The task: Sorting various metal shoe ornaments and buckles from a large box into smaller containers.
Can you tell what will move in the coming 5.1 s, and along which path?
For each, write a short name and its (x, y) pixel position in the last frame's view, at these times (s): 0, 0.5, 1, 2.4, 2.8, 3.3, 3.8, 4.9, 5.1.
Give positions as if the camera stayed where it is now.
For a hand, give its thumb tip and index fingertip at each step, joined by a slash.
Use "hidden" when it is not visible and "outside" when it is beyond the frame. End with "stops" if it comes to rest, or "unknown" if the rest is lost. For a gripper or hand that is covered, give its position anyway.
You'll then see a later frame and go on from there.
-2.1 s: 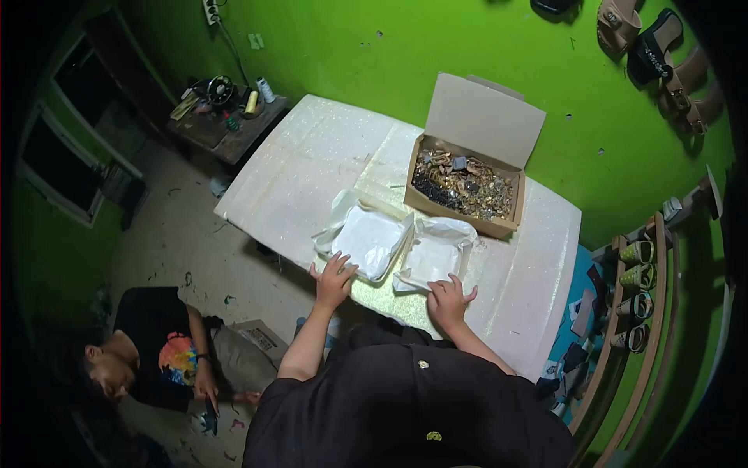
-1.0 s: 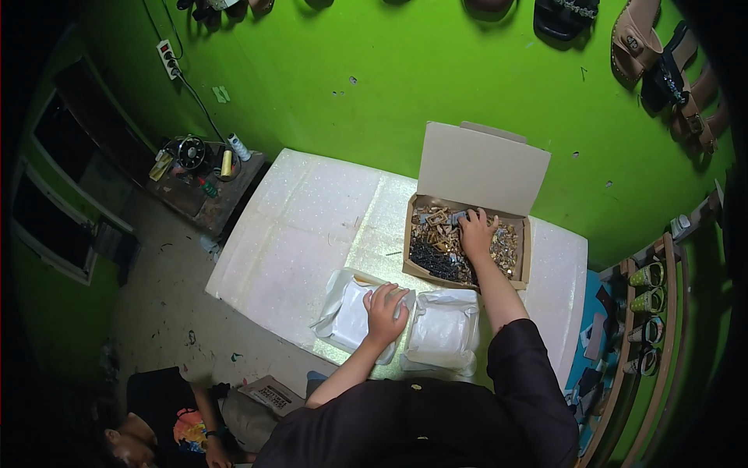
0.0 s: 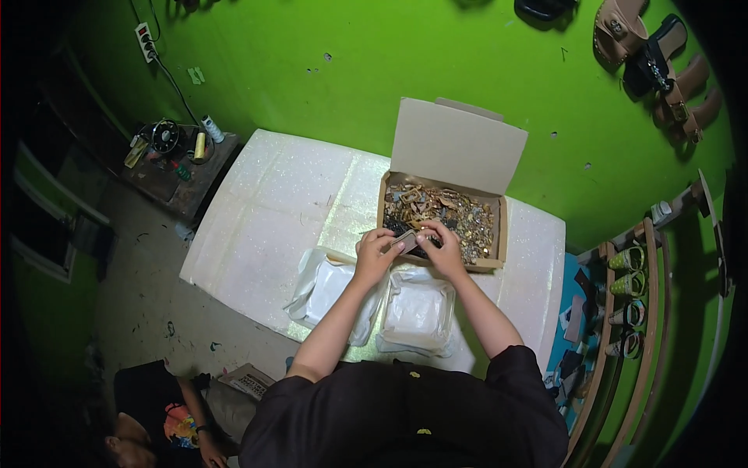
larger white-lined plastic tray: (337, 297) (337, 297) (337, 297) (337, 297) (337, 297) (341, 298) (340, 299) (371, 318) (375, 314)
smaller white-lined plastic tray: (417, 311) (417, 311) (417, 311) (417, 311) (417, 311) (417, 311) (419, 308) (455, 320) (455, 320)
smooth square metal ornament: (406, 241) (398, 235) (397, 235) (405, 301) (408, 303) (403, 300) (404, 302) (378, 299) (352, 295)
rose-gold square buckle: hidden hidden (441, 208) (412, 294) hidden hidden hidden hidden hidden
left hand: (401, 248)/(396, 245) (395, 237)/(389, 244) (389, 243)/(390, 242) (396, 301)/(397, 298) (387, 311)/(379, 284) (385, 315)/(372, 280) (389, 313)/(373, 287) (343, 300)/(332, 285) (340, 298)/(331, 290)
right hand: (420, 235)/(420, 227) (417, 208)/(414, 201) (450, 208)/(450, 201) (417, 298)/(419, 291) (422, 295)/(420, 290) (415, 296)/(411, 292) (416, 299)/(414, 295) (390, 290)/(391, 285) (360, 287)/(360, 285)

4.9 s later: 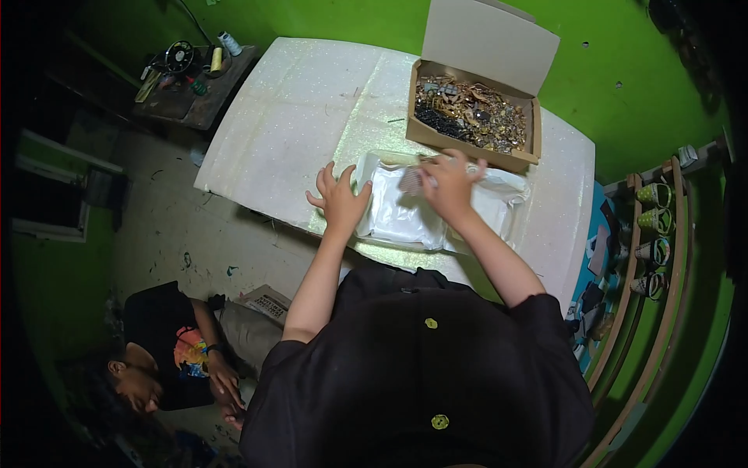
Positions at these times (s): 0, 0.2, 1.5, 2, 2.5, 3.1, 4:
smooth square metal ornament: (409, 181) (379, 184) (383, 180) hidden hidden hidden hidden
rose-gold square buckle: hidden hidden (413, 163) (383, 184) (387, 190) (387, 189) (386, 178)
left hand: (369, 188)/(357, 173) (365, 190)/(355, 182) (383, 172)/(358, 142) (371, 187)/(366, 188) (372, 195)/(364, 173) (370, 197)/(366, 176) (375, 175)/(370, 146)
right hand: (420, 175)/(422, 170) (387, 178)/(386, 176) (419, 179)/(412, 165) (385, 185)/(391, 183) (391, 208)/(396, 183) (386, 206)/(398, 182) (402, 186)/(396, 165)

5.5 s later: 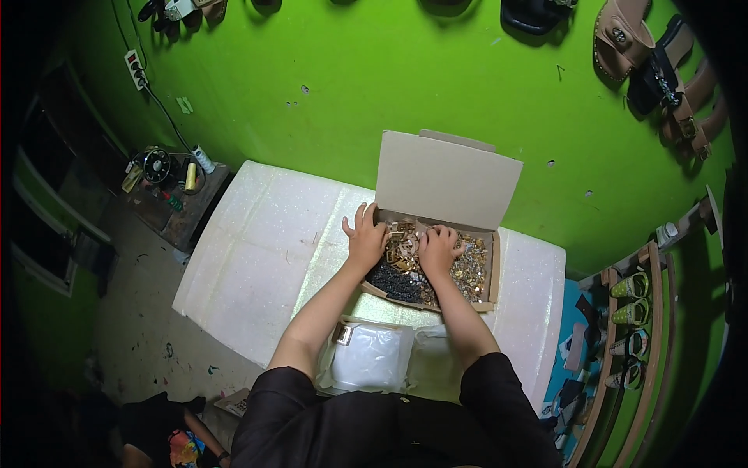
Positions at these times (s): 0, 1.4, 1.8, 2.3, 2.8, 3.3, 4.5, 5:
pale gold square ornament: hidden (367, 350) (346, 352) (342, 333) (346, 331) (343, 334) (339, 339) (339, 339)
flat bronze rectangular ornament: hidden (380, 333) (383, 345) (398, 354) (379, 342) (362, 326) (345, 326) (343, 324)
left hand: (387, 236)/(385, 234) (377, 359)/(363, 336) (355, 365)/(340, 348) (350, 344)/(333, 335) (353, 343)/(335, 319) (332, 346)/(336, 329) (331, 345)/(334, 325) (332, 345)/(331, 324)
right hand: (422, 239)/(427, 237) (387, 338)/(389, 344) (392, 352)/(396, 349) (403, 366)/(406, 363) (387, 351)/(390, 346) (370, 335)/(373, 331) (354, 332)/(357, 316) (351, 326)/(356, 322)

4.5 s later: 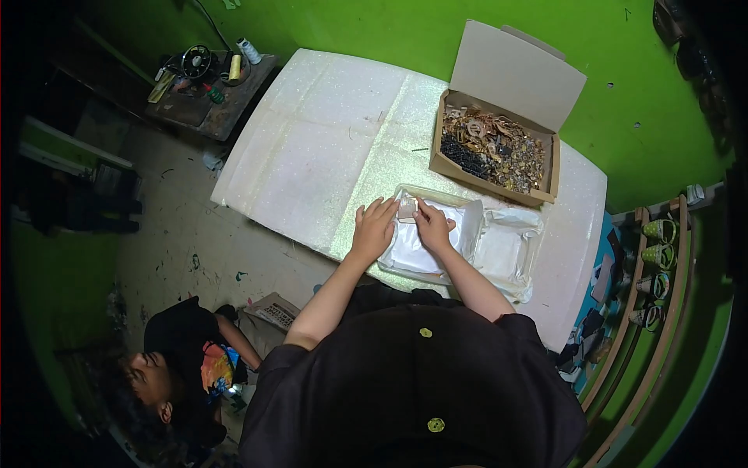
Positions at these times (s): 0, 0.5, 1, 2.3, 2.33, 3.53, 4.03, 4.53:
left hand: (393, 226)/(398, 203) (393, 226)/(396, 202) (392, 226)/(394, 201) (420, 193)/(421, 168) (424, 190)/(425, 165) (461, 144)/(465, 134) (462, 135)/(467, 116) (468, 138)/(474, 129)
right hand: (413, 216)/(417, 200) (412, 209)/(415, 206) (408, 210)/(409, 199) (437, 214)/(438, 197) (443, 207)/(444, 192) (483, 149)/(480, 142) (483, 143)/(482, 132) (504, 141)/(504, 136)

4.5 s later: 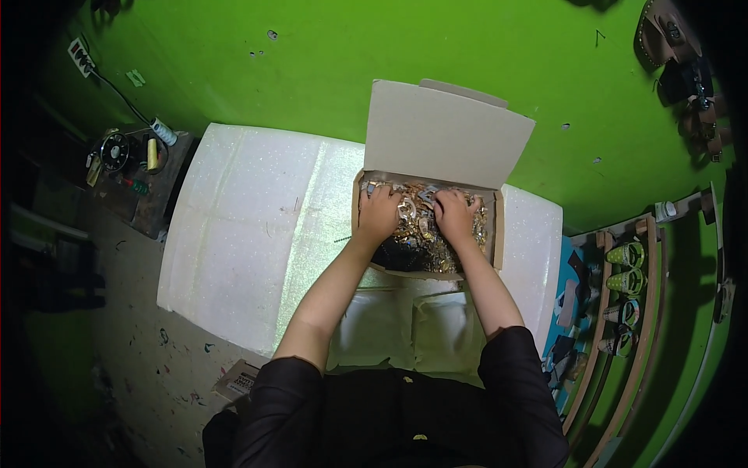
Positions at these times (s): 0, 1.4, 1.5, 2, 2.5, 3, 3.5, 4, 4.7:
gold openwork buckle: hidden (400, 209) (402, 210) (398, 209) (389, 194) (363, 198) (360, 194) (362, 200) (389, 233)
shiny gold square buckle: hidden hidden hidden hidden hidden hidden hidden (420, 207) (423, 233)
left hand: (395, 208)/(401, 197) (392, 202)/(388, 202) (393, 202)/(387, 202) (392, 203)/(385, 205) (382, 199)/(376, 197) (354, 199)/(351, 200) (354, 201)/(349, 199) (358, 201)/(354, 201) (377, 227)/(380, 224)
right hand: (436, 204)/(436, 198) (408, 221)/(412, 219) (411, 221)/(414, 219) (397, 223)/(415, 207) (435, 219)/(448, 196) (385, 206)/(392, 181) (409, 204)/(409, 185) (429, 206)/(425, 203) (421, 241)/(429, 218)

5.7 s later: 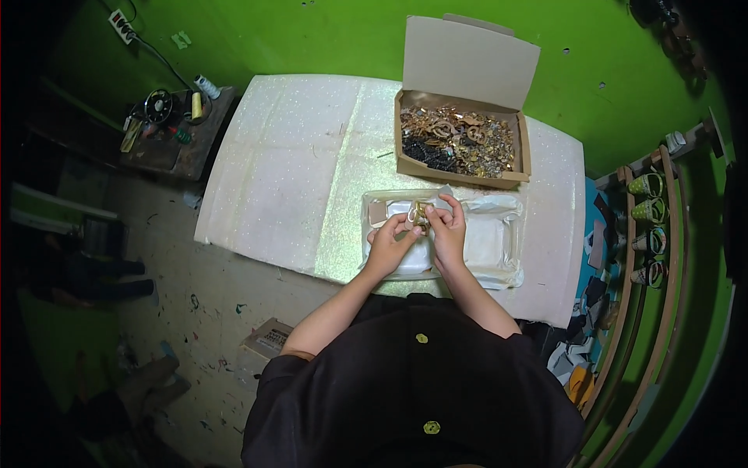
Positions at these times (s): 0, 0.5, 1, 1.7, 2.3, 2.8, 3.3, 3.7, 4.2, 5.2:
gold openwork buckle: (408, 222) (382, 224) (377, 222) (371, 221) (371, 221) (371, 221) (371, 221) hidden hidden hidden
shiny gold square buckle: (422, 214) (392, 215) (382, 209) (377, 211) (374, 212) (374, 211) (372, 210) (375, 216) hidden hidden
left hand: (413, 228)/(411, 219) (385, 232)/(381, 225) (369, 222)/(354, 203) (363, 223)/(357, 205) (362, 223)/(352, 205) (363, 223)/(355, 206) (362, 208)/(345, 185) (404, 152)/(407, 128) (451, 143)/(452, 127) (458, 136)/(452, 121)
right hand: (429, 209)/(432, 200) (397, 229)/(399, 217) (385, 216)/(386, 214) (381, 218)/(388, 210) (376, 223)/(387, 208) (376, 219)/(385, 208) (384, 219)/(390, 204) (446, 152)/(444, 144) (464, 140)/(464, 130) (474, 128)/(473, 131)

